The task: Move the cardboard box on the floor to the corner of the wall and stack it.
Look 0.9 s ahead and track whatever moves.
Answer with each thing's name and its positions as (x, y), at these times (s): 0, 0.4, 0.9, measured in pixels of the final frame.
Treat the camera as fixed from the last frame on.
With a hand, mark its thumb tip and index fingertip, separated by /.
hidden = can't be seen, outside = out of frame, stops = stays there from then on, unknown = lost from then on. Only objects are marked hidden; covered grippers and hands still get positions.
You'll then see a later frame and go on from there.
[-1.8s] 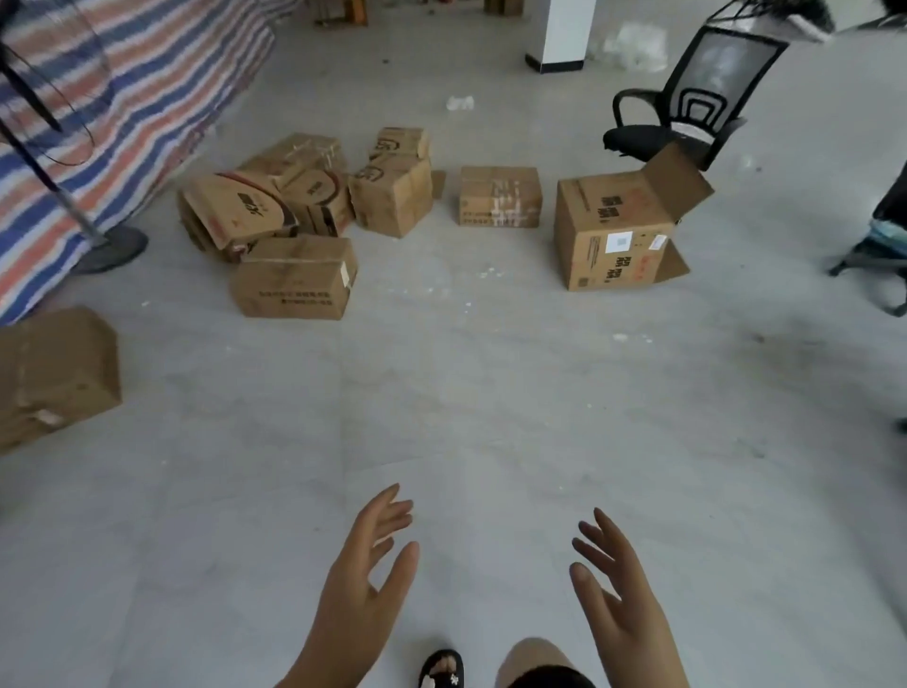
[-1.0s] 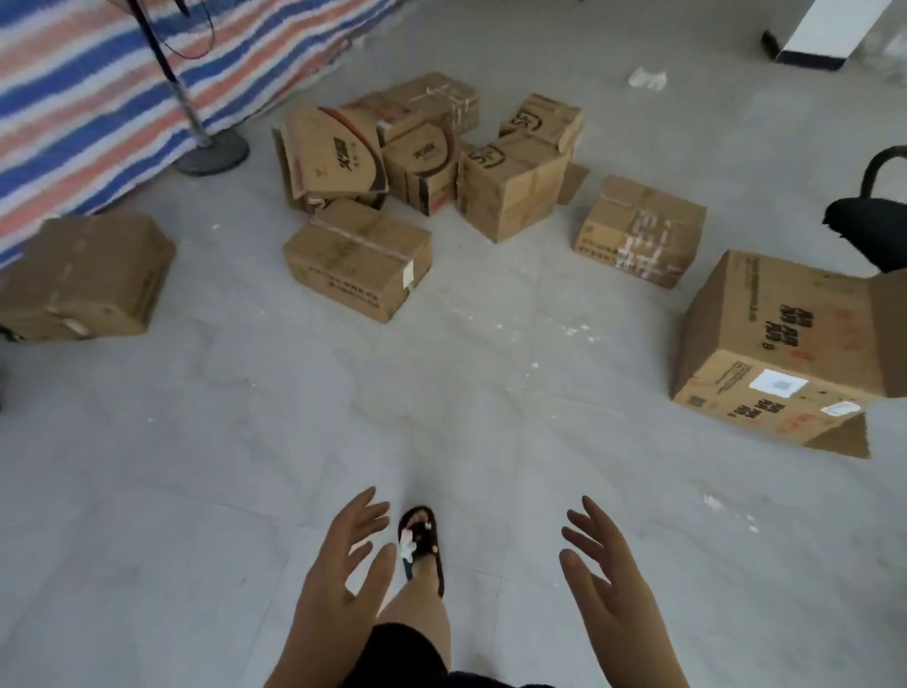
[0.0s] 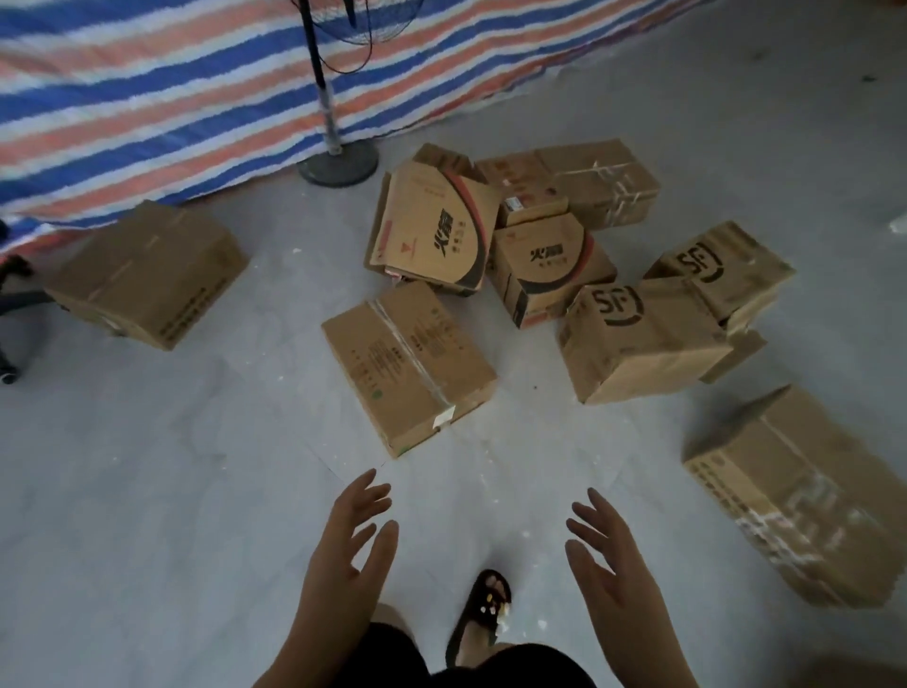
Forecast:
left hand: (395, 525)/(392, 473) (428, 401)/(412, 367) (405, 363)/(388, 354)
right hand: (563, 545)/(581, 495) (563, 368)/(560, 337) (508, 322)/(508, 312)

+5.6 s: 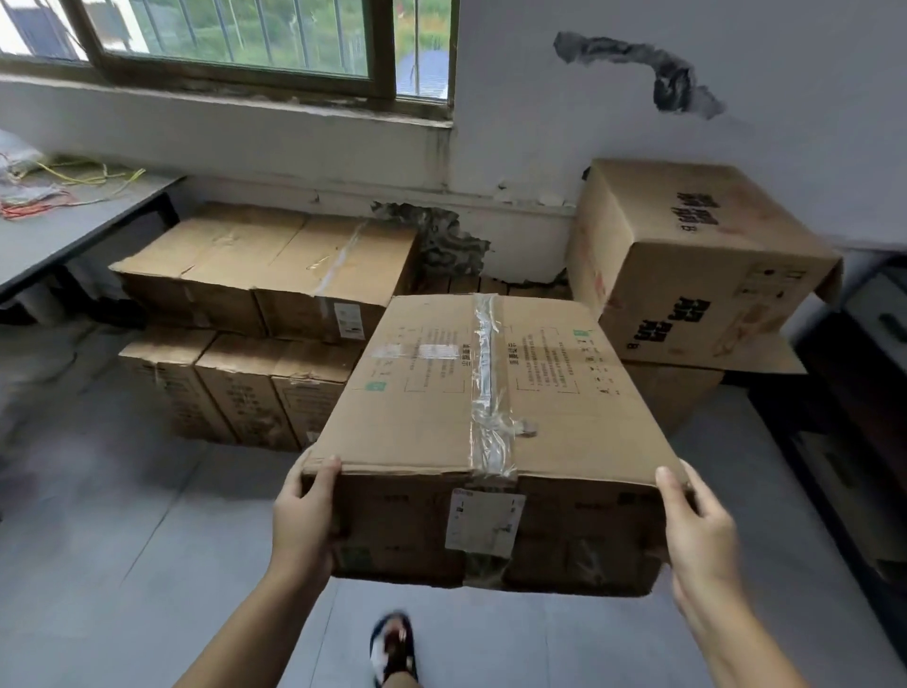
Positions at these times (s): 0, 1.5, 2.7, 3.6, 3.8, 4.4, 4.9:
taped cardboard box with green logos and printed text: (489, 433) (466, 261) (446, 198) (446, 198) hidden hidden hidden
left hand: (332, 453)/(331, 441) (404, 300)/(395, 311) (384, 287)/(399, 265) outside outside unknown
right hand: (666, 466)/(675, 449) (525, 318)/(536, 317) (464, 321)/(484, 286) outside unknown

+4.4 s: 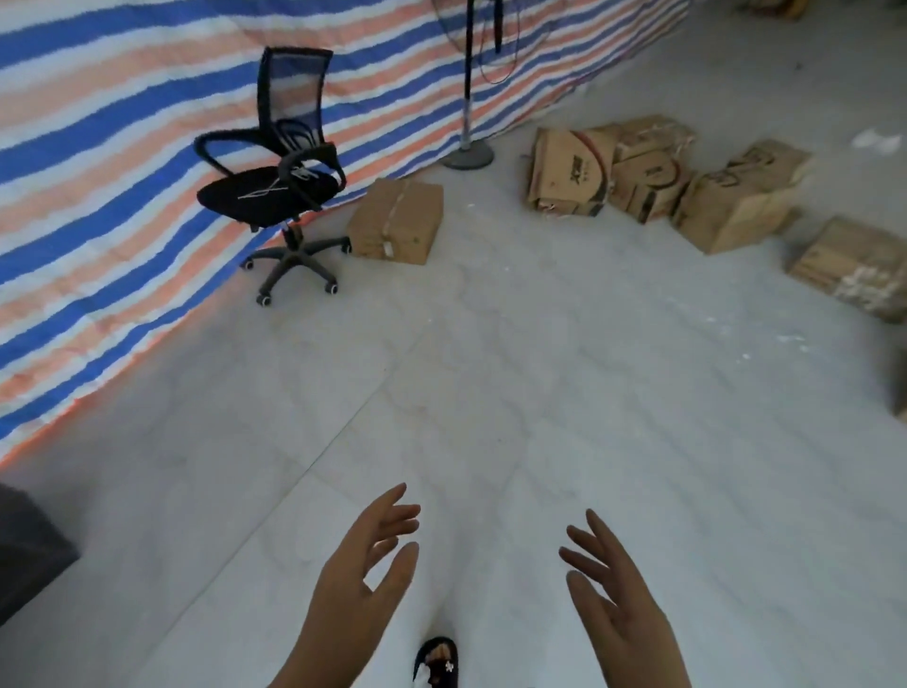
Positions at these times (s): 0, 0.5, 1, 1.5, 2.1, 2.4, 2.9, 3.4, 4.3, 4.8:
plain taped cardboard box: (395, 220) (395, 220) (395, 220) (395, 220) (395, 220) (395, 220) (395, 220) (399, 218) (415, 195) (421, 133)
left hand: (414, 553)/(419, 496) (492, 340)/(501, 295) (461, 219)/(464, 186) (376, 139)/(376, 109) (358, 99)/(358, 78) (353, 89)/(353, 65) (357, 105)/(358, 96) (360, 203)/(357, 208) (367, 156)/(365, 161) (362, 70)/(356, 82)
right hand: (562, 582)/(576, 525) (599, 344)/(608, 294) (532, 221)/(533, 182) (438, 144)/(435, 112) (417, 95)/(417, 82) (412, 90)/(413, 77) (412, 107)/(416, 100) (419, 207)/(426, 210) (442, 158)/(444, 162) (447, 80)/(451, 85)

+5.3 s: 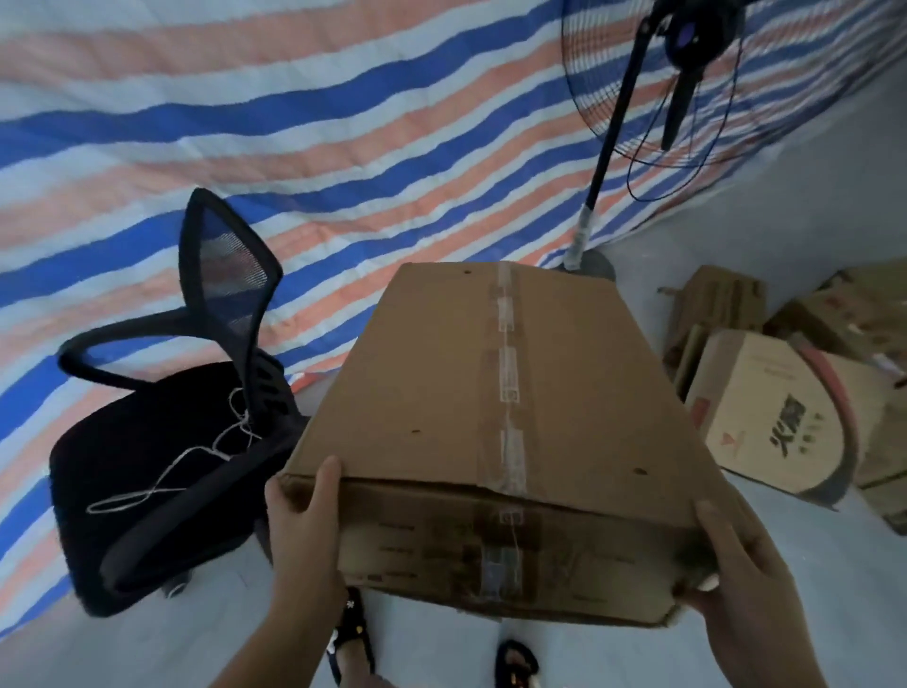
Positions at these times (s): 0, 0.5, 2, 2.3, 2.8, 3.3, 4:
plain taped cardboard box: (507, 433) (463, 591) hidden hidden hidden hidden hidden
left hand: (329, 453)/(313, 457) outside unknown
right hand: (708, 487)/(709, 474) (702, 598)/(687, 548) unknown

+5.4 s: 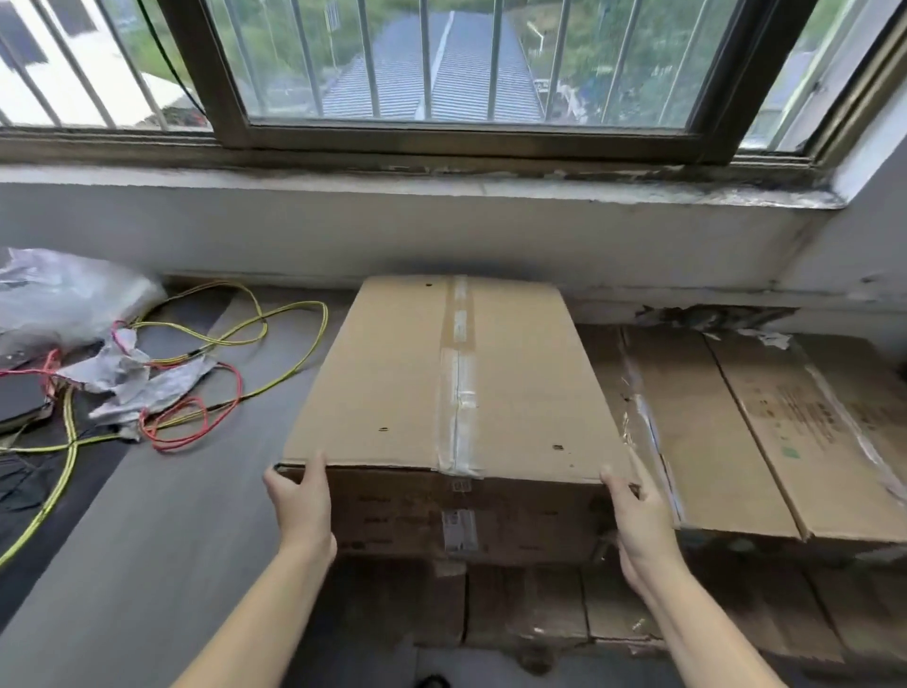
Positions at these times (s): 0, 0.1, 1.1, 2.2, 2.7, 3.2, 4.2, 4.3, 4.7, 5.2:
plain taped cardboard box: (456, 411) (452, 399) (449, 390) outside stops
left hand: (318, 450)/(295, 455) (320, 437)/(298, 441) (331, 461)/(300, 437) unknown
right hand: (602, 465)/(615, 440) (581, 454)/(596, 432) (572, 486)/(608, 453) unknown

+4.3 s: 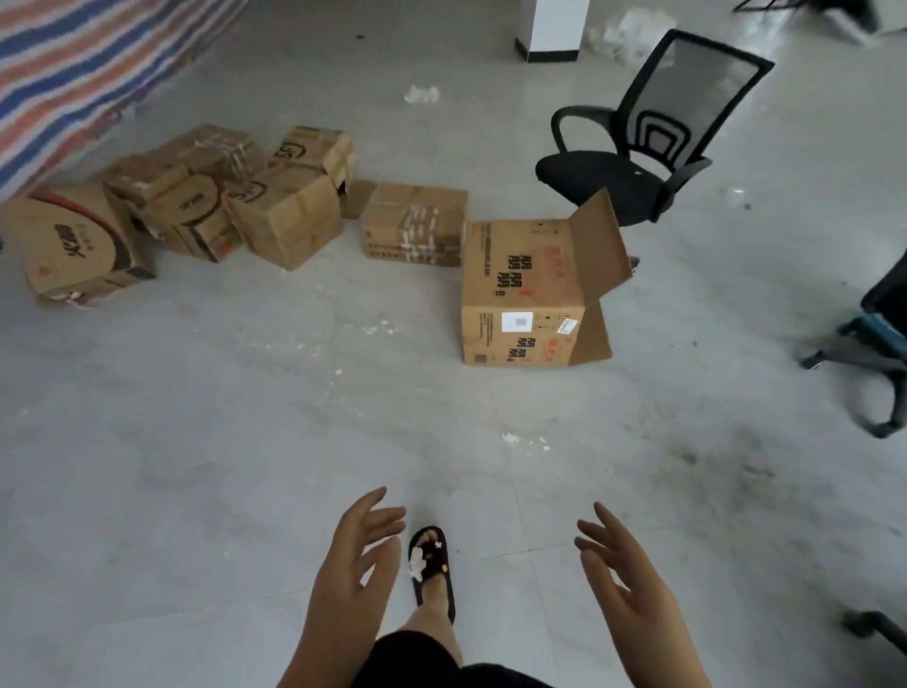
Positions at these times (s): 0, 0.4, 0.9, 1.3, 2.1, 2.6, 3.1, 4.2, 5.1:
large open cardboard box with black and red characters: (531, 291) (531, 291) (531, 291) (531, 291) (525, 281) (501, 273) (426, 251) outside hidden
left hand: (395, 540)/(403, 500) (428, 318)/(432, 290) (498, 235)/(500, 211) (495, 259)/(492, 250) (468, 296)/(462, 299) (443, 241)/(437, 248) (387, 240)/(379, 257) unknown
right hand: (582, 562)/(586, 511) (561, 356)/(567, 325) (612, 241)/(612, 224) (600, 274)/(600, 268) (581, 290)/(585, 288) (570, 211)/(574, 213) (505, 147)/(507, 147) outside unknown

